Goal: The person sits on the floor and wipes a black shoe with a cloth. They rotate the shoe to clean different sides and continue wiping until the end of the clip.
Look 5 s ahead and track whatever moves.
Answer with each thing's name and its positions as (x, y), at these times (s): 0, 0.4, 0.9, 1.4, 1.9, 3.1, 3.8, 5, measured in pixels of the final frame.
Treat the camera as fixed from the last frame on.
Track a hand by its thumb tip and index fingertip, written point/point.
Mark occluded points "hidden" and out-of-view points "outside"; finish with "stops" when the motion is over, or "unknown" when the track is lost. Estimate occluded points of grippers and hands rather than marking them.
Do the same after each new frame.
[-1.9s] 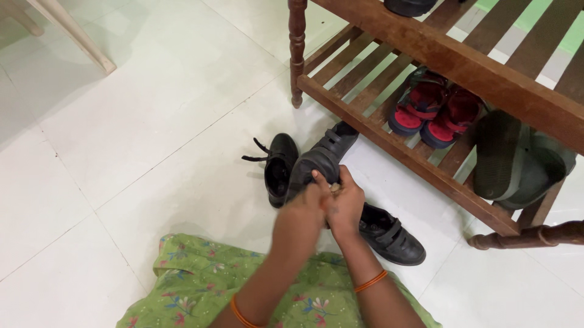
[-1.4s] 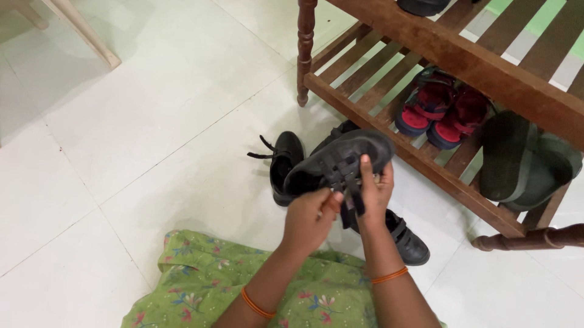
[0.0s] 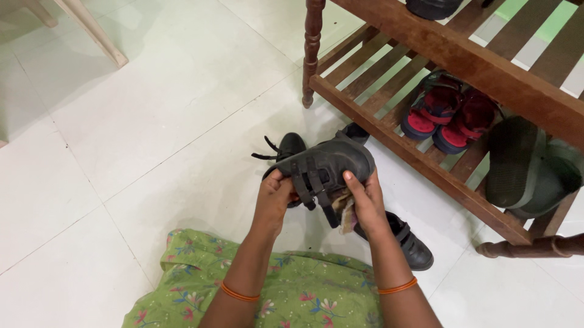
black velcro-strap shoe: (321, 169) (329, 170) (337, 172) (497, 117) (474, 103) (296, 167) (293, 175) (253, 173)
grey-brown cleaning cloth: (344, 208) (353, 205) (357, 202) (475, 166) (457, 157) (400, 168) (331, 157) (292, 154)
left hand: (296, 177)/(302, 174) (308, 190)/(313, 179) (306, 191)/(298, 188) (405, 238)/(410, 221) (347, 118)/(356, 112) (298, 183)/(296, 173) (302, 194)/(302, 176) (271, 188)/(275, 172)
right hand: (348, 173)/(354, 153) (365, 172)/(367, 153) (371, 163)/(365, 156) (562, 157)/(525, 122) (539, 128)/(509, 109) (409, 159)/(422, 146) (351, 170)/(344, 148) (294, 175)/(295, 158)

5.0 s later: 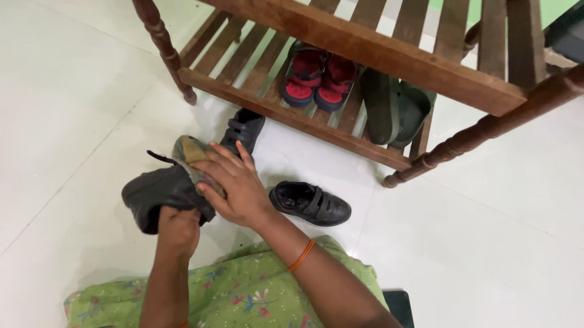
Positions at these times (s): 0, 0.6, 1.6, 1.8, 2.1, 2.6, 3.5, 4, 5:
black velcro-strap shoe: (172, 191) (189, 204) (205, 210) (187, 201) (192, 195) (222, 201) (231, 190) (231, 189) (220, 197)
grey-brown cleaning cloth: (198, 162) (216, 189) (215, 190) (213, 190) (253, 200) (247, 172) (264, 208) (268, 210) (275, 206)
left hand: (198, 201)/(197, 182) (195, 204)/(197, 190) (216, 208)/(218, 199) (174, 202)/(181, 191) (175, 205)/(183, 191) (218, 204)/(225, 193) (231, 201)/(237, 206) (230, 213)/(232, 206) (180, 208)/(211, 192)
right hand: (207, 184)/(204, 165) (231, 208)/(221, 200) (216, 210)/(197, 201) (232, 211)/(213, 201) (262, 182)/(265, 157) (251, 174)/(250, 155) (251, 175)/(258, 168) (252, 176)/(262, 166) (278, 164)/(274, 171)

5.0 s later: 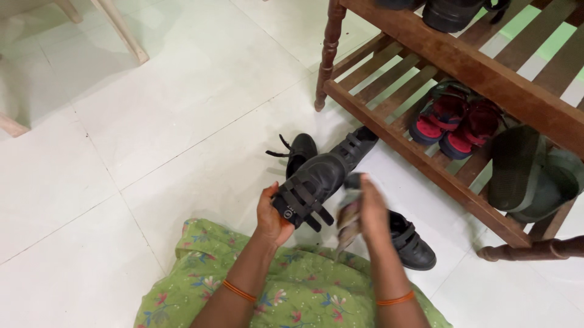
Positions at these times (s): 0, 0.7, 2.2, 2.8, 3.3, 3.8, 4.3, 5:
black velcro-strap shoe: (308, 187) (282, 173) (271, 202) (267, 200) (265, 199) (287, 194) (272, 170) (311, 190)
grey-brown cleaning cloth: (349, 214) (301, 185) (305, 186) (300, 188) (313, 183) (320, 175) (299, 189) (342, 182)
left hand: (276, 183)/(301, 180) (239, 171)/(275, 160) (312, 215)/(309, 193) (313, 213)/(315, 198) (308, 219)/(310, 200) (300, 198)/(306, 191) (247, 174)/(261, 166) (289, 191)/(306, 185)
right hand: (367, 178)/(357, 183) (309, 206)/(301, 182) (309, 203)/(291, 192) (289, 213)/(279, 208) (295, 205)/(281, 197) (336, 176)/(333, 164) (315, 205)/(308, 189) (353, 186)/(353, 161)

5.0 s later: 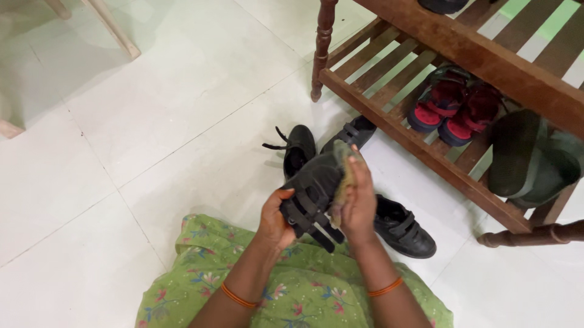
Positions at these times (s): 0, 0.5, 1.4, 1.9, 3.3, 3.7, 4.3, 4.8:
black velcro-strap shoe: (312, 190) (299, 180) (298, 176) (281, 167) (341, 173) (331, 177) (323, 174) (335, 168)
grey-brown cleaning cloth: (343, 180) (324, 177) (321, 175) (301, 179) hidden hidden hidden hidden
left hand: (290, 191)/(308, 184) (271, 183)/(290, 175) (270, 180)/(289, 172) (253, 176)/(272, 168) (330, 271)/(342, 222) (340, 293)/(349, 234) (336, 264)/(342, 224) (324, 205)/(321, 189)
right hand: (355, 184)/(355, 159) (305, 205)/(324, 180) (316, 199)/(323, 172) (299, 205)/(302, 185) (353, 187)/(342, 192) (343, 191)/(338, 189) (336, 189)/(339, 177) (337, 192)/(364, 168)

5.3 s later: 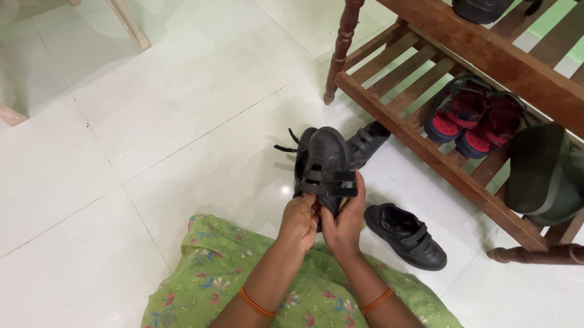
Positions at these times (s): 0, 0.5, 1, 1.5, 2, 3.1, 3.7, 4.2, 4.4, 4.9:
black velcro-strap shoe: (324, 171) (318, 163) (331, 193) (293, 168) (339, 209) (330, 202) (313, 203) (315, 199) (323, 194) (281, 156)
grey-brown cleaning cloth: hidden (350, 166) (355, 170) (322, 164) (366, 164) (380, 186) (352, 189) (361, 190) (361, 184) (289, 219)
left hand: (312, 193)/(315, 194) (288, 179)/(310, 170) (299, 186)/(327, 184) (257, 170)/(284, 162) (314, 192)/(339, 192) (338, 223)/(337, 221) (333, 228)/(332, 220) (323, 213)/(323, 216) (311, 192)/(324, 188) (246, 169)/(263, 159)
right hand: (328, 203)/(358, 172) (320, 205)/(342, 173) (351, 188)/(355, 161) (313, 209)/(311, 184) (371, 176)/(363, 159) (395, 179)/(385, 162) (370, 190)/(349, 179) (373, 175)/(359, 173) (378, 172)/(367, 162) (296, 221)/(298, 191)

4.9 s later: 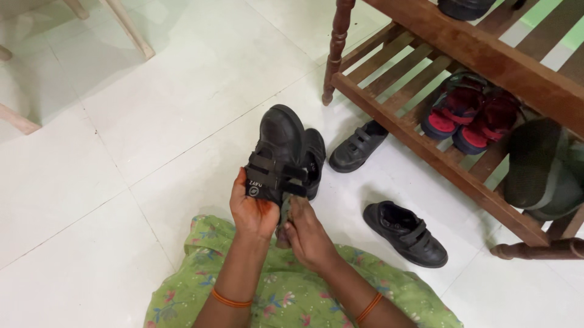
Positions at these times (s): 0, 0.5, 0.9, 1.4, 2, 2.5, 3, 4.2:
black velcro-strap shoe: (276, 157) (332, 190) (285, 161) (317, 184) (321, 178) (297, 176) (314, 188) (364, 205)
grey-brown cleaning cloth: (286, 219) (363, 159) (301, 193) (337, 169) (346, 197) (335, 184) (344, 181) (377, 164)
left hand: (242, 171)/(258, 160) (305, 190)/(324, 184) (253, 175)/(269, 168) (288, 186)/(305, 180) (329, 199)/(331, 215) (294, 176)/(319, 182) (316, 188)/(325, 190) (333, 225)/(337, 216)
right hand: (293, 220)/(293, 190) (353, 176)/(353, 152) (290, 218)/(300, 187) (332, 193)/(344, 162) (338, 195)/(345, 176) (316, 202)/(317, 172) (337, 192)/(338, 178) (402, 194)/(387, 173)

